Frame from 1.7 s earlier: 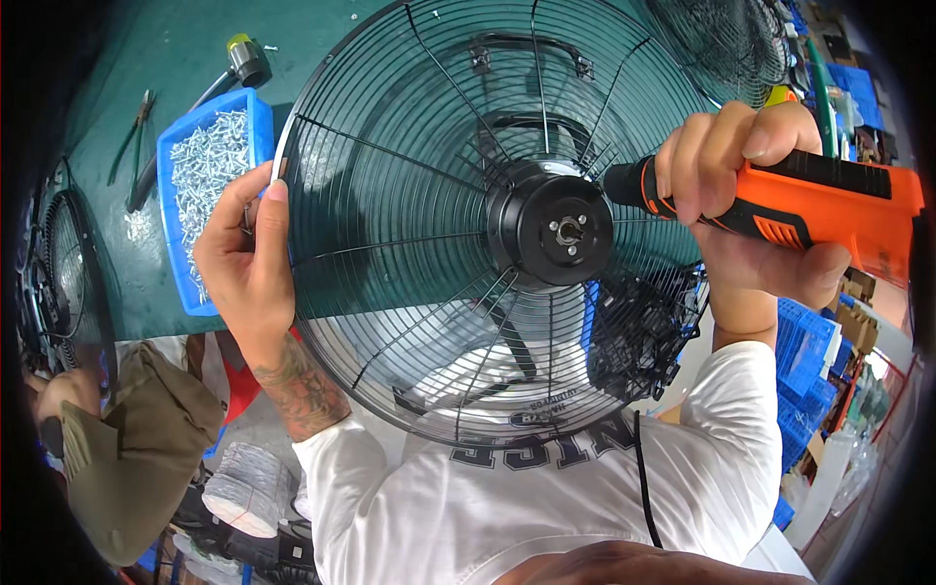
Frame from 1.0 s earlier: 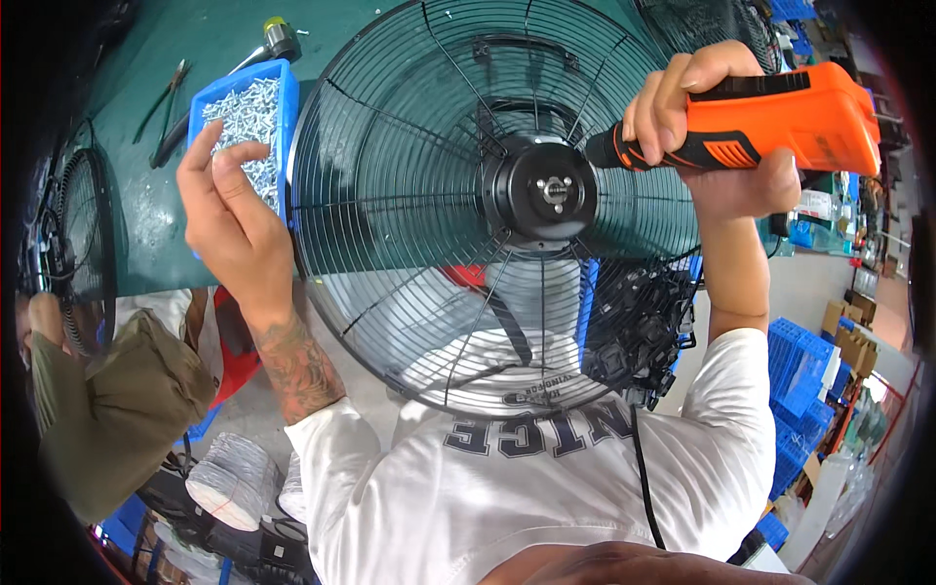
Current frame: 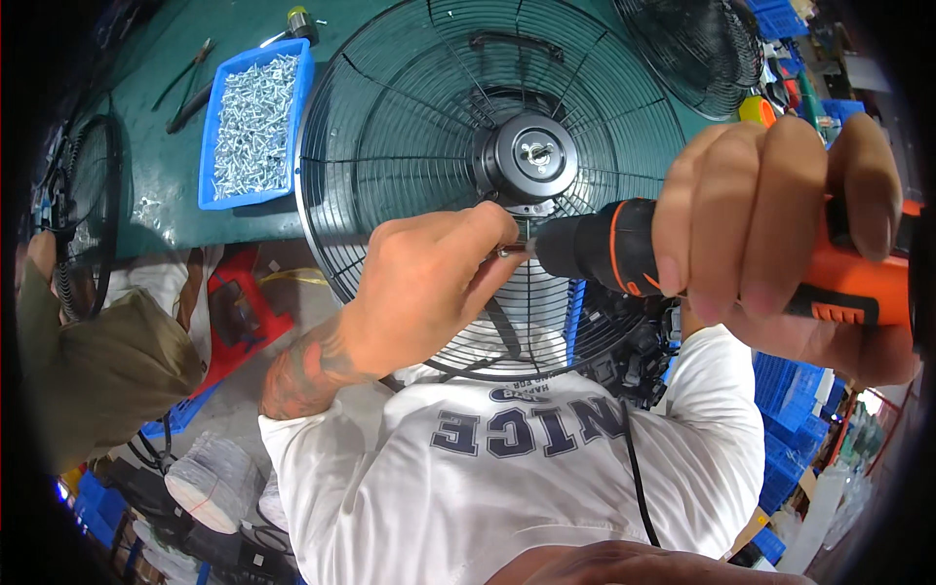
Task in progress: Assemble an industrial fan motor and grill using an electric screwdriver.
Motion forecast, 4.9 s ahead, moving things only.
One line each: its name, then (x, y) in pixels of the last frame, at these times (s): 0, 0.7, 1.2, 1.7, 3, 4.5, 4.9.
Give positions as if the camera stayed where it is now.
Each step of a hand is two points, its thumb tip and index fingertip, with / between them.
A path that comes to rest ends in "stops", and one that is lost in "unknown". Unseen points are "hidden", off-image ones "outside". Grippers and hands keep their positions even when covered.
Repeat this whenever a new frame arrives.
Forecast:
orange and black electric screwdriver: (746, 260) (622, 15) (604, 14) (587, 12) (709, 221) (626, 161) (706, 285)
small silver screw: (506, 250) (501, 120) (494, 119) (484, 123) stops
small silver screw: hidden hidden hidden (389, 149) (499, 232) (486, 194) (486, 194)
small silver screw: hidden hidden hidden hidden hidden (363, 153) (501, 240)
left hand: (498, 256)/(508, 227) (288, 108)/(327, 72) (296, 108)/(333, 77) (388, 133)/(394, 117) (474, 234)/(474, 167) (346, 105)/(392, 89) (481, 161)/(549, 177)
right hand: (848, 415)/(874, 244) outside (720, 37)/outside (698, 6)/outside (858, 361)/(781, 164) (753, 269)/(591, 99) (817, 450)/(829, 315)

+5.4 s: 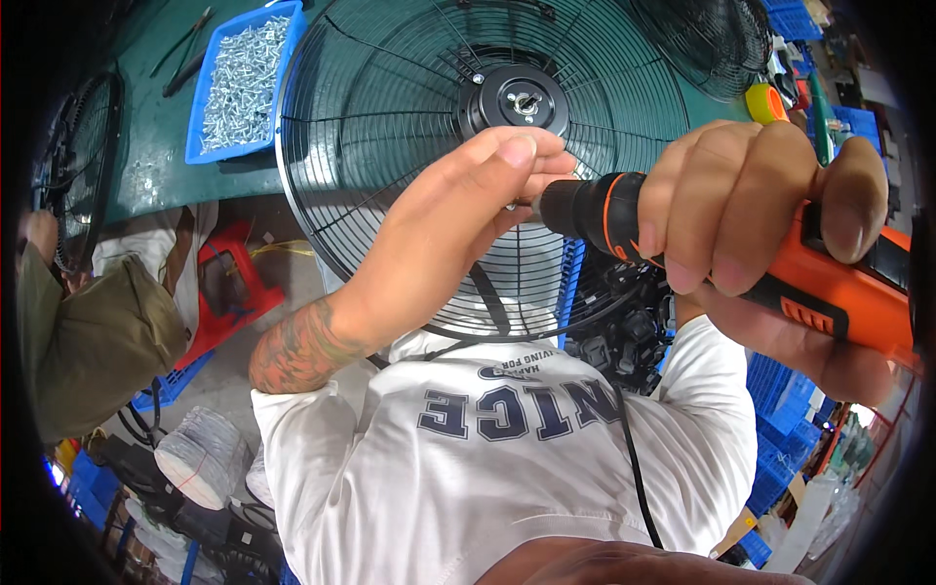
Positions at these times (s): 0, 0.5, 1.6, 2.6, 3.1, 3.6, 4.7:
orange and black electric screwdriver: (739, 246) (730, 180) (738, 237) (714, 127) (720, 129) (781, 152) outside
black wire fan grill with motor: (516, 108) (516, 108) (516, 108) (522, 133) (531, 131) (530, 124) (449, 139)
small silver screw: (477, 79) (477, 79) (477, 79) (484, 97) (493, 98) (490, 90) hidden
small silver screw: (475, 145) (475, 145) (475, 145) (485, 168) (493, 169) (490, 159) hidden
small silver screw: (512, 205) hidden (517, 216) (565, 126) (565, 153) (566, 169) (479, 171)
left hand: (502, 132)/(562, 149) (531, 161)/(575, 153) (503, 229)/(517, 202) (282, 97)/(274, 67) (285, 96)/(282, 63) (289, 89)/(292, 60) (262, 95)/(261, 69)
right hand: (821, 430)/(848, 260) (880, 334)/(845, 122) (866, 382)/(861, 272) (817, 262)/(727, 103) (798, 297)/(709, 120) (873, 298)/(814, 120) outside

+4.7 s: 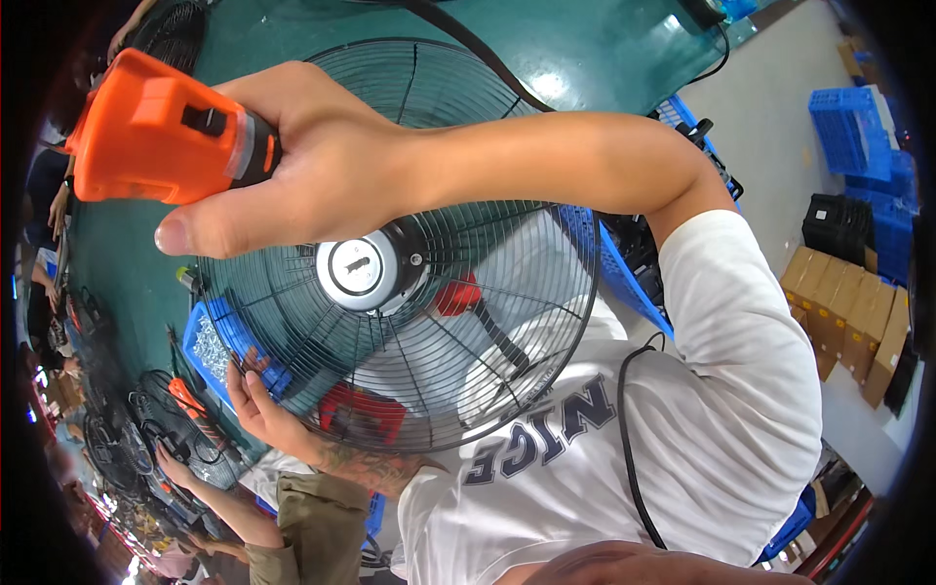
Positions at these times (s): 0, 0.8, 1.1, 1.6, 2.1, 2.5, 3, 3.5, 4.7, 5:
orange and black electric screwdriver: (190, 143) outside (574, 16) (550, 49) stops
black wire fan grill with motor: (373, 263) (366, 261) (348, 287) (160, 284) (132, 305) (121, 293) stops
left hand: (249, 375)/(233, 358) (293, 381)/(296, 345) (318, 392)/(324, 351) (209, 419)/(205, 380) (153, 362)/(155, 345) (133, 317)/(147, 295) (149, 286)/(163, 281) (440, 236)/(435, 223) (432, 250)/(429, 245) (448, 243)/(445, 236)

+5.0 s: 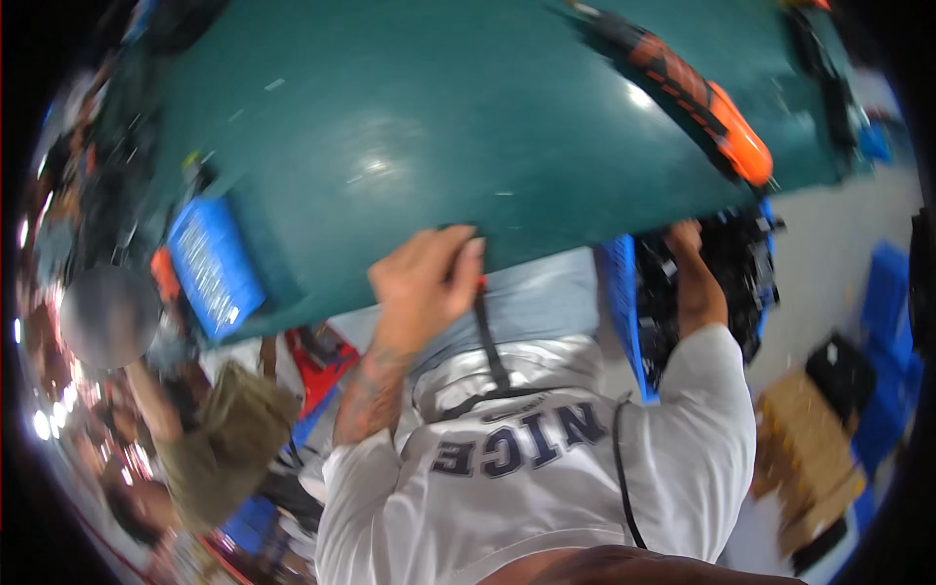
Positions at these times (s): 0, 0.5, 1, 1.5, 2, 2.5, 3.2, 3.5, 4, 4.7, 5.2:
black fan motor with handle: hidden hidden (521, 284) (351, 224) (370, 237) (373, 236) (372, 242) (376, 233) (384, 232) (384, 228) (375, 242)
black wire fan grill: outside outside outside outside outside outside outside outside outside hidden (119, 117)
left hand: (479, 237)/(479, 229) (491, 240)/(485, 235) (389, 241)/(386, 221) (422, 274)/(318, 215) (438, 273)/(343, 214) (440, 283)/(343, 220) (440, 286)/(346, 225) (446, 276)/(346, 217) (444, 283)/(338, 230) (449, 273)/(340, 221) (197, 312)/(227, 214)
right hand: (682, 238)/(690, 222) (682, 271)/(689, 233) (607, 339)/(592, 237) (454, 251)/(407, 247) (411, 270)/(371, 168) (415, 277)/(368, 173) (414, 275)/(364, 179) (418, 278)/(369, 171) unknown

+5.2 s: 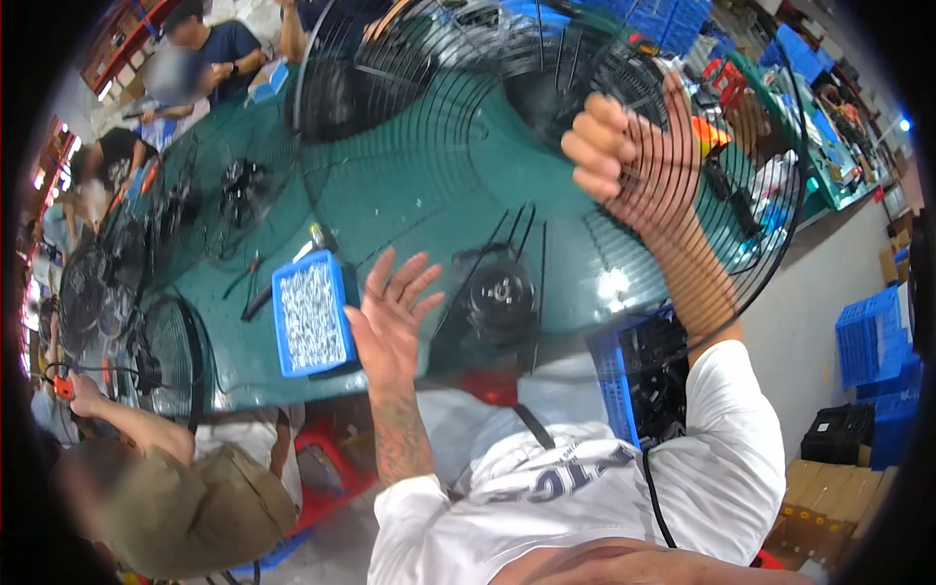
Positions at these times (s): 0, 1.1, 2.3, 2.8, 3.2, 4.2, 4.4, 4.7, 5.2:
orange and black electric screwdriver: (648, 225) (648, 225) (663, 200) (659, 189) (660, 193) (673, 190) (664, 174) (643, 155) (654, 161)
black wire fan grill: (544, 154) (498, 306) stops
small silver screw: hidden hidden hidden hidden hidden (305, 316) (291, 339) (321, 341) (391, 344)
left hand: (353, 304)/(383, 261) (333, 365)/(376, 331) (325, 336)/(315, 315) (330, 319)/(324, 314) (288, 312)/(297, 307) (298, 322)/(299, 301) (281, 316)/(289, 302) (281, 312)/(294, 304) (295, 314)/(302, 306)
right hand: (666, 70)/(616, 123) (647, 250)/(579, 246) (707, 204)/(688, 208) (703, 195)/(681, 198) (707, 198)/(686, 203) (733, 191)/(719, 188) (714, 154)/(706, 156) (630, 139)/(628, 128) (627, 152)/(629, 139)

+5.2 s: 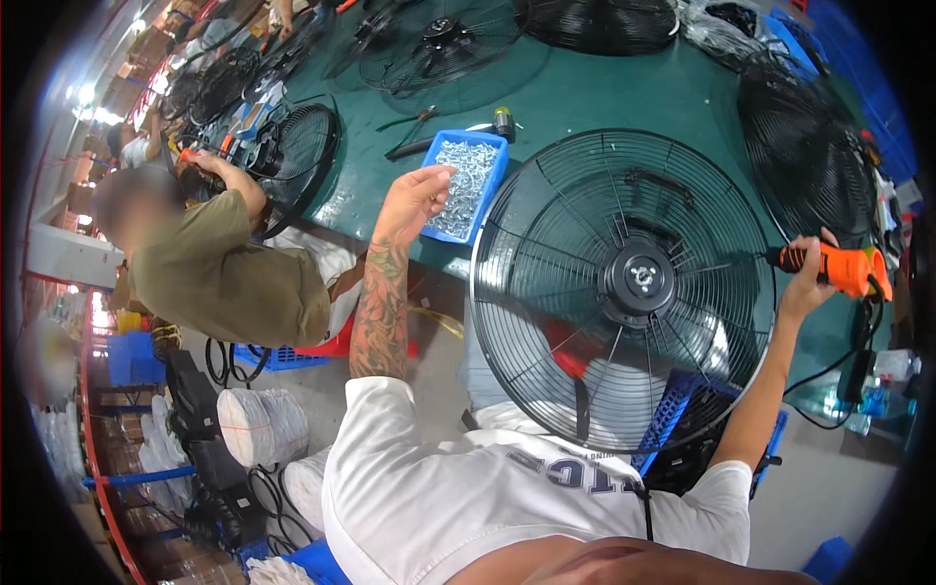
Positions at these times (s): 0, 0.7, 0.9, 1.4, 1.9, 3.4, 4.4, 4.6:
orange and black electric screwdriver: (829, 266) (784, 398) (766, 392) (778, 335) (771, 225) (723, 215) (759, 230) (764, 225)
small silver screw: (517, 254) (639, 344) (642, 351) (665, 306) (729, 257) hidden hidden hidden
left hand: (444, 176)/(454, 173) (634, 351)/(632, 336) (636, 362)/(640, 346) (624, 322)/(632, 296) (447, 179)/(460, 172) (490, 201)/(493, 203) (491, 205)/(495, 193) (485, 227)/(492, 212)
right hand: (814, 238)/(822, 228) (834, 496)/(858, 373) (815, 489)/(838, 381) (840, 419)/(833, 293) (767, 186)/(757, 175) (736, 252)/(719, 195) (788, 259)/(753, 206) (779, 248)/(746, 199)

